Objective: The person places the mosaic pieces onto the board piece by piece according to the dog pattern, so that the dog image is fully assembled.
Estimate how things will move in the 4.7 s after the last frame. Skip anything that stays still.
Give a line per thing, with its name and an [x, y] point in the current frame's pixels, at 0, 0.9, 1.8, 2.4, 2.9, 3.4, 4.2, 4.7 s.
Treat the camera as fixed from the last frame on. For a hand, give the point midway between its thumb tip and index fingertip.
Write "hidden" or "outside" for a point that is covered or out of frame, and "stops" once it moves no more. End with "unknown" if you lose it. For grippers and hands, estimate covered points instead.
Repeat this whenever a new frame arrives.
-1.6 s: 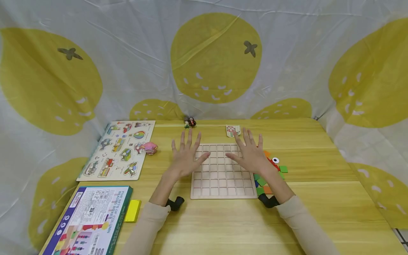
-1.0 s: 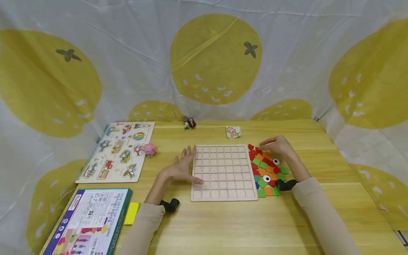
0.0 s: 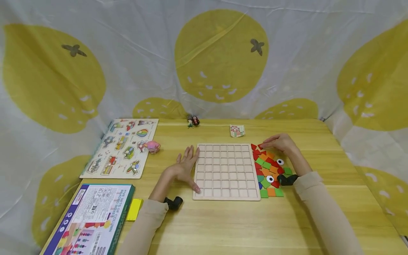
red quarter-circle tile: [261, 149] [258, 145] [225, 147] stops
orange square tile: [271, 154] [271, 154] [271, 154] [271, 154] [271, 154] [270, 152] [268, 148] [241, 145]
right hand: [258, 144] [255, 145] [220, 148] [220, 148] [254, 145] [269, 150] [266, 149] [239, 146]

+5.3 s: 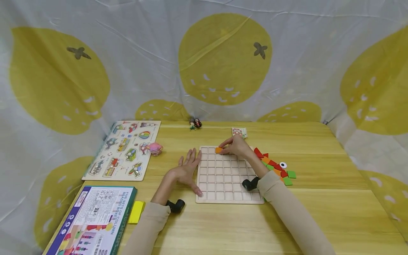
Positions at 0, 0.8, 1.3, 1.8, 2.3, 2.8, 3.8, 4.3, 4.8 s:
red quarter-circle tile: [257, 150] [257, 150] [257, 150] [261, 149] [262, 147] [241, 144] [212, 151] stops
right hand: [215, 151] [214, 150] [249, 147] [257, 148] [260, 147] [239, 145] [208, 151] [233, 144] [257, 154]

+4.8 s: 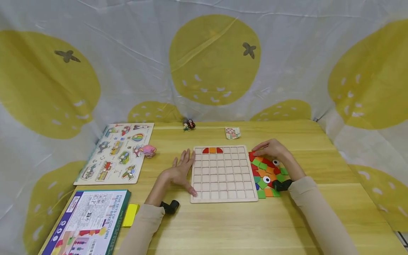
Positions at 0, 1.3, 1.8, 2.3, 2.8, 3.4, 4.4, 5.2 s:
red quarter-circle tile: [252, 154] [252, 146] [202, 156] [198, 157] stops
green square tile: [256, 162] [256, 162] [256, 162] [256, 162] [256, 162] [256, 162] [257, 159] [236, 156]
right hand: [250, 152] [247, 147] [199, 157] [195, 157] [213, 149] [252, 162] [254, 160] [233, 158]

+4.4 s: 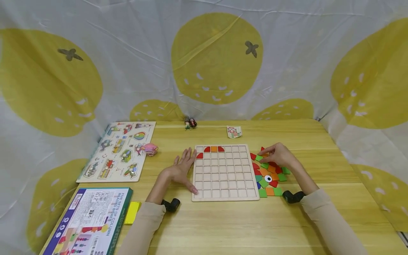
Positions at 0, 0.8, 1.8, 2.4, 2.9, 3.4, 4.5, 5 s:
green square tile: [259, 158] [238, 155] [199, 162] stops
right hand: [256, 159] [235, 157] [196, 163] [226, 154] [250, 157] [256, 159] stops

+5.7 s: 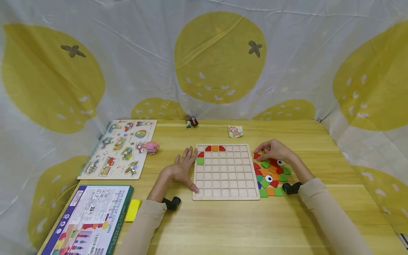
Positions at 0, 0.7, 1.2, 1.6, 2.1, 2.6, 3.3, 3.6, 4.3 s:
red quarter-circle tile: [257, 156] [203, 167] [200, 168] stops
round white eye tile: [280, 163] [280, 163] [280, 163] [280, 163] [280, 163] [280, 159] [278, 159] [278, 159] [211, 155]
right hand: [253, 156] [200, 167] [195, 169] [198, 166] [272, 159] [275, 160] [275, 160] [275, 160] [207, 156]

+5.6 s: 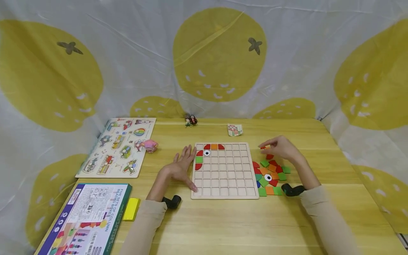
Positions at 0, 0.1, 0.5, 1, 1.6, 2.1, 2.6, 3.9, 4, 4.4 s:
red triangle tile: [263, 147] [263, 147] [263, 147] [260, 146] [258, 145] [256, 144] [236, 147] [215, 154] stops
right hand: [256, 150] [266, 154] [261, 148] [258, 147] [255, 145] [251, 145] [231, 148] [237, 148] [252, 150] [265, 158]

